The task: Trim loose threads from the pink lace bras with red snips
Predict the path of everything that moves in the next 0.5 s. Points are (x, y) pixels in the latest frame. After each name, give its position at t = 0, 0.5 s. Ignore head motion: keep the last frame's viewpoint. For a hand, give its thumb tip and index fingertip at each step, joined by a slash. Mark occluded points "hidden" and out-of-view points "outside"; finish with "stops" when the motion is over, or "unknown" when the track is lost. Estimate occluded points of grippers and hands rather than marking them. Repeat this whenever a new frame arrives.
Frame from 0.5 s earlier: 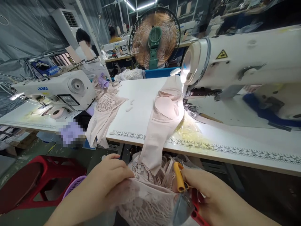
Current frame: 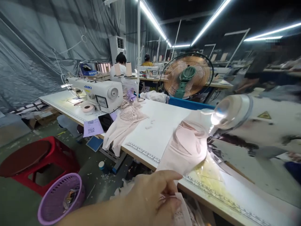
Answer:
pink lace bra: (181, 212) outside
left hand: (172, 200)/(181, 178) (203, 217)/(220, 203)

